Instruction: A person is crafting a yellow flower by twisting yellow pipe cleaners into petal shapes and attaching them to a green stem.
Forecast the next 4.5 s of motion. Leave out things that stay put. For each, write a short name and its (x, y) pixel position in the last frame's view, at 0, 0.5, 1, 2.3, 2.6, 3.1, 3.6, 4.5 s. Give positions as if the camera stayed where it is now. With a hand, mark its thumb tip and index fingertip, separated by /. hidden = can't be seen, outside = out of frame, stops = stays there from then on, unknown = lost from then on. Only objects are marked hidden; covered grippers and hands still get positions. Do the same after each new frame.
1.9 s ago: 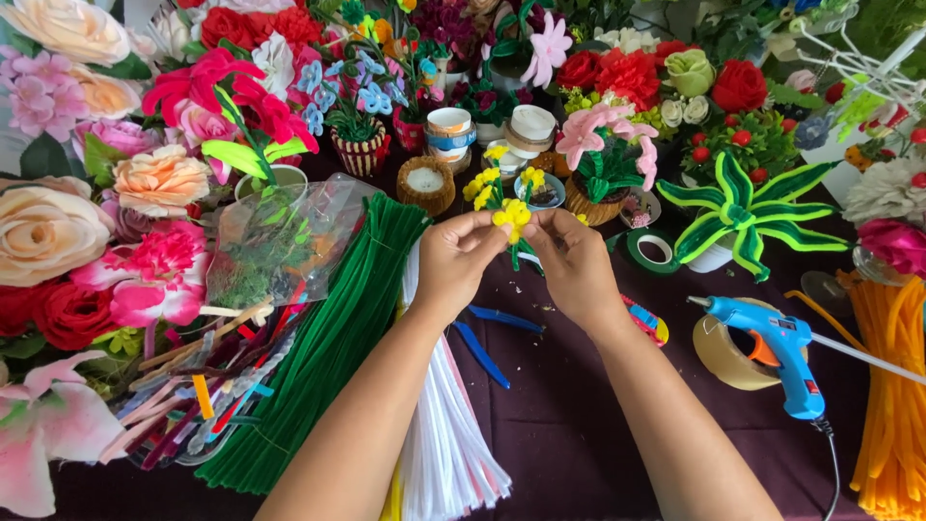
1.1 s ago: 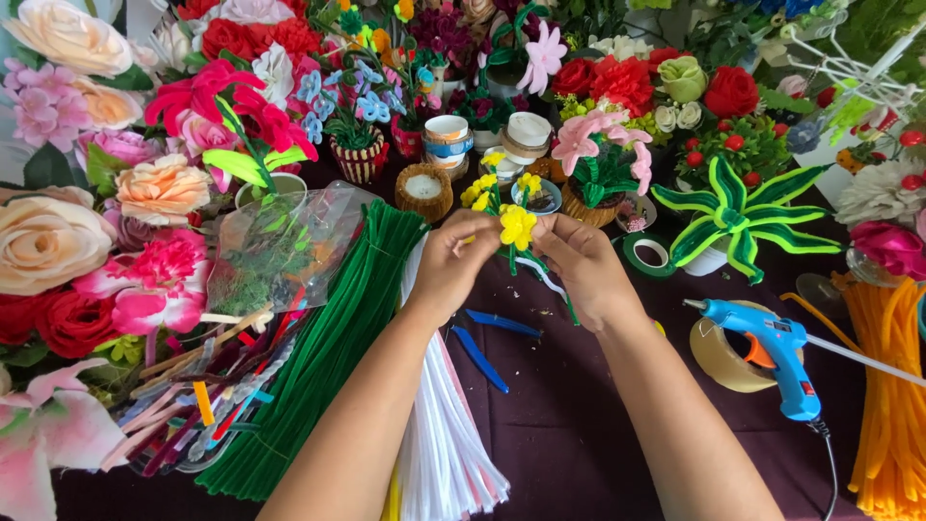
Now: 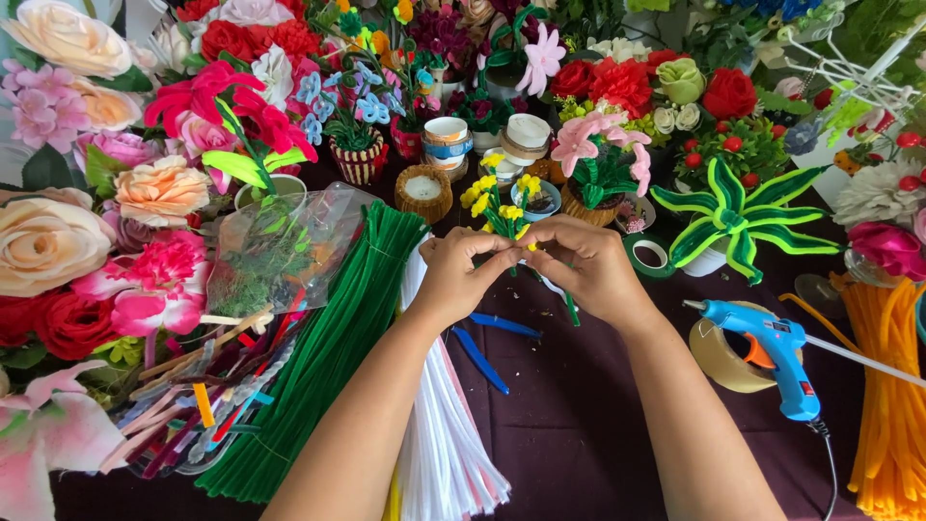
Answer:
yellow pipe cleaner flower: (525, 240) (529, 255) (530, 261) (532, 270) (533, 269) (531, 274) (527, 268) (532, 266)
left hand: (518, 251)/(524, 249) (521, 258)/(531, 259) (521, 258)/(530, 261) (520, 264)/(534, 272) (519, 264)/(530, 276) (517, 268)/(509, 286) (520, 256)/(517, 278) (523, 256)/(521, 278)
right hand: (529, 253)/(525, 242) (513, 286)/(503, 225) (524, 276)/(513, 254) (520, 281)/(506, 259) (524, 275)/(520, 265) (526, 278)/(512, 269) (514, 280)/(510, 257) (524, 270)/(523, 261)

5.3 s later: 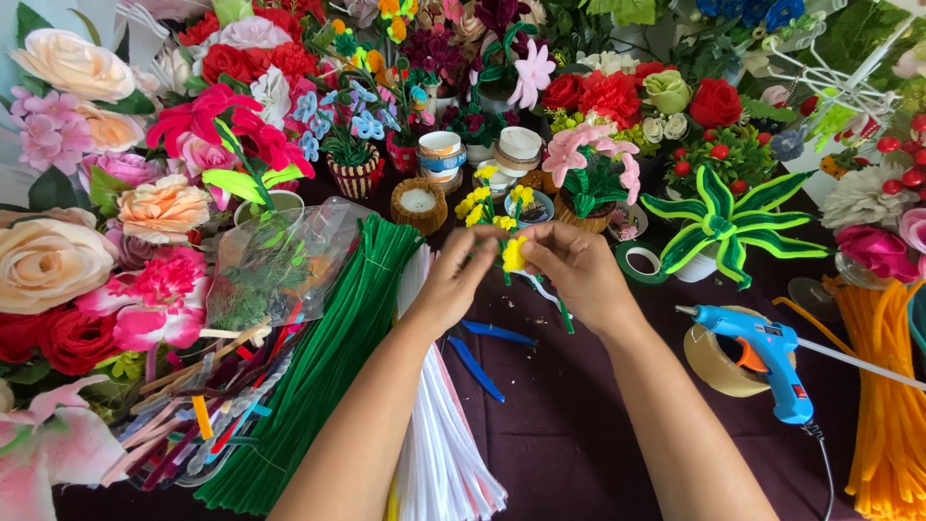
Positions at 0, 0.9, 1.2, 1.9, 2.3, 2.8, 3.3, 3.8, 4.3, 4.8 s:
yellow pipe cleaner flower: (514, 253) (504, 248) (500, 245) (501, 242) (507, 248) (502, 240) (505, 250) (501, 237) stops
left hand: (490, 245)/(506, 236) (500, 255)/(507, 241) (498, 252)/(500, 238) (506, 254)/(504, 225) (506, 258)/(500, 242) (512, 251)/(505, 230) (508, 258)/(503, 243) (497, 248)/(496, 230) stops
right hand: (524, 245)/(516, 238) (517, 247)/(510, 253) (519, 240)/(515, 236) (514, 236)/(508, 245) (521, 235)/(524, 245) (522, 232)/(513, 245) (517, 240)/(512, 254) (510, 234)/(508, 248) (509, 242)/(503, 257) (514, 246)/(516, 259)

